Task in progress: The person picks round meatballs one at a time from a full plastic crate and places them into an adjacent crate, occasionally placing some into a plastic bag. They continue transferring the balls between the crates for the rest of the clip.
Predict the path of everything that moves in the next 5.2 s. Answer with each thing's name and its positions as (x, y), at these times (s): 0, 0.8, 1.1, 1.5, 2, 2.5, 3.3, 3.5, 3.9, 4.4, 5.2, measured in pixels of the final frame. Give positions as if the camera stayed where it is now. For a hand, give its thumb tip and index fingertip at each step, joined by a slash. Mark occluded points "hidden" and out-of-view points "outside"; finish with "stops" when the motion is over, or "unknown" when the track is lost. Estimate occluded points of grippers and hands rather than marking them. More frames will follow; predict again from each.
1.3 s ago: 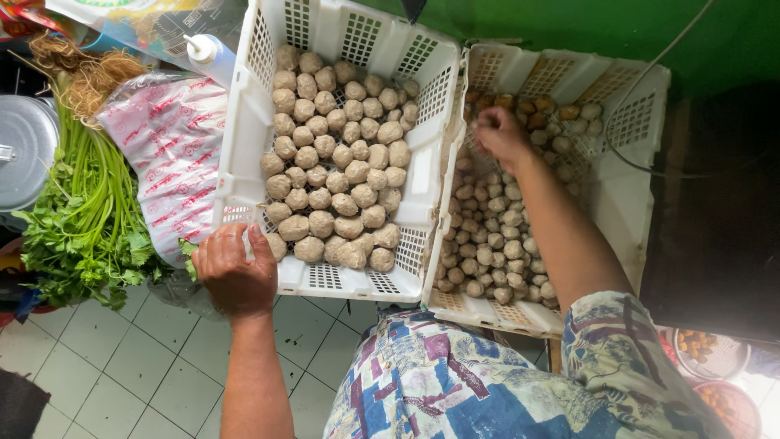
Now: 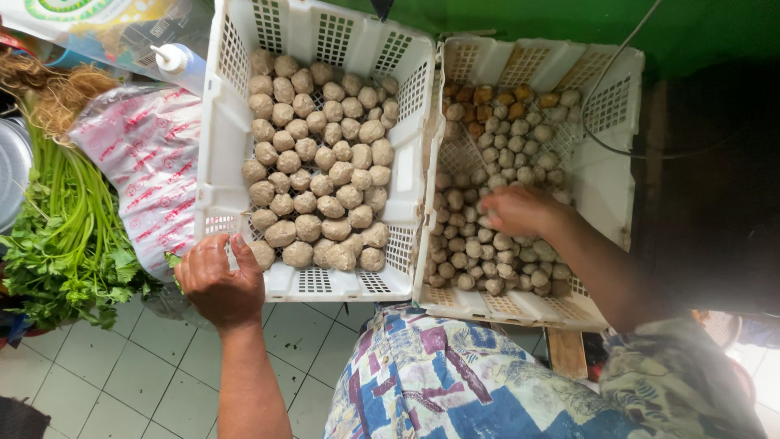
round grey meatball: hidden (463, 242) (502, 228) (495, 193) (467, 125) stops
left hand: (235, 234)/(226, 238) (232, 236)/(227, 238) (234, 237)/(226, 239) (229, 238)/(222, 242) (235, 233)/(227, 235) (240, 232)/(233, 234) (236, 233)/(229, 236) (237, 234)/(229, 238) (232, 237)/(227, 239) (234, 237)/(229, 240) (254, 226)/(246, 223)
right hand: (495, 221)/(492, 216) (463, 248)/(451, 234) (509, 210)/(482, 213) (506, 174)/(485, 178) (469, 139)/(472, 114) (572, 188)/(570, 161) (521, 180)/(519, 165) (540, 204)/(537, 202) (533, 211)/(531, 201) (546, 267)/(538, 260) (506, 245)/(516, 234)

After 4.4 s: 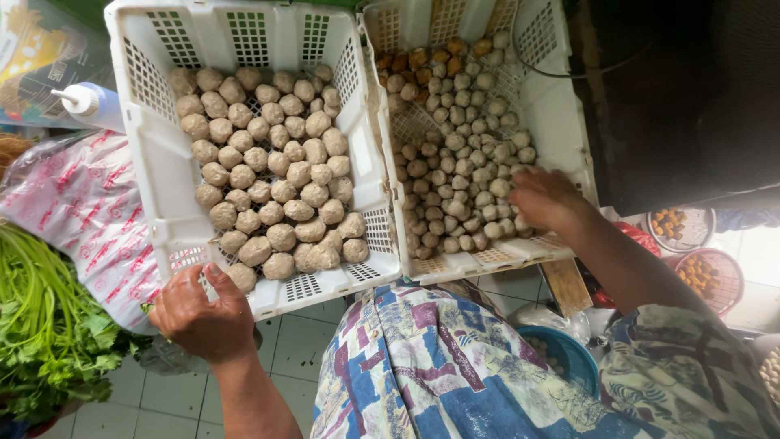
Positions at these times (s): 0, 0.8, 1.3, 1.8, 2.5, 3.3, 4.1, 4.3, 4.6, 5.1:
round grey meatball: hidden hidden (471, 195) (389, 59) stops
round grey meatball: hidden hidden hidden hidden hidden hidden hidden (442, 83) (414, 77) (414, 77)
left hand: (206, 267)/(203, 272) (224, 251)/(215, 250) (222, 256)/(210, 257) (213, 262)/(205, 269) (208, 267)/(206, 277) (203, 270)/(199, 279) stops
right hand: (524, 211)/(516, 207) (482, 202)/(489, 189) (466, 201)/(463, 184) (428, 86)/(429, 58) (470, 170)/(471, 153) (468, 137)/(469, 96) (452, 133)/(445, 125) (437, 101)/(440, 76) (481, 74)/(477, 61) (438, 94)/(433, 82)

